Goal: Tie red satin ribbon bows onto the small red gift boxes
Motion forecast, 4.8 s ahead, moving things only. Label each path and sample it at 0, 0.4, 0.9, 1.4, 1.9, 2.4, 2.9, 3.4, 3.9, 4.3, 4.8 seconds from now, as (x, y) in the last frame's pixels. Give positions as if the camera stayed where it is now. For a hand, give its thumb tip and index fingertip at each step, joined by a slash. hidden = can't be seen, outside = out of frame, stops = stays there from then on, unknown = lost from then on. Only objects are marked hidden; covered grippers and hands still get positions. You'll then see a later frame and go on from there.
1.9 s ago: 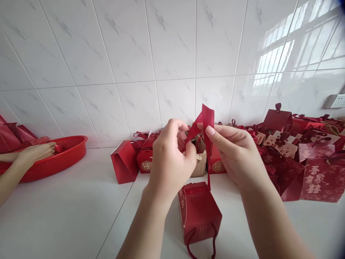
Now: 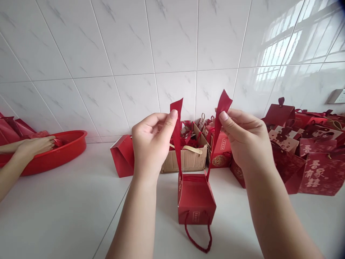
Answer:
small red gift box with rope handle: (196, 200) (196, 200) (196, 200) (196, 200) (196, 200) (196, 200) (199, 213) (194, 200) (194, 199) (195, 201) (195, 197)
red satin ribbon: (197, 137) (197, 122) (201, 135) (204, 140) (200, 140) (195, 140) (195, 178) (193, 178) (193, 182) stops
left hand: (179, 112)/(178, 123) (197, 118)/(194, 130) (205, 129)/(195, 130) (200, 142)/(205, 148) (199, 136)/(200, 153) (175, 153)/(177, 135) (128, 190)/(134, 172) (132, 211)/(137, 192) (139, 208)/(137, 210) (175, 179)/(175, 173) (182, 186)/(172, 173)
right hand: (221, 115)/(221, 111) (210, 123)/(206, 122) (206, 124)/(201, 136) (215, 127)/(211, 137) (210, 138)/(203, 143) (224, 136)/(218, 142) (262, 186)/(257, 189) (257, 207)/(253, 212) (251, 194)/(245, 189) (198, 176)/(194, 176) (199, 187)/(194, 179)

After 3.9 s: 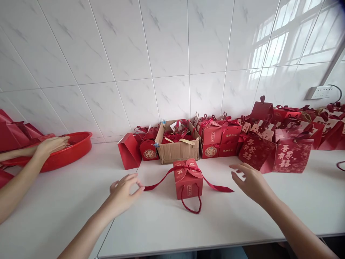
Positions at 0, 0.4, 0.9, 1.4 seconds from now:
left hand: (145, 186)/(143, 189) (172, 164)/(172, 160) (178, 169)/(170, 161) (179, 170)/(174, 177)
right hand: (231, 172)/(228, 170) (190, 160)/(187, 161) (191, 168)/(187, 164) (192, 164)/(200, 167)

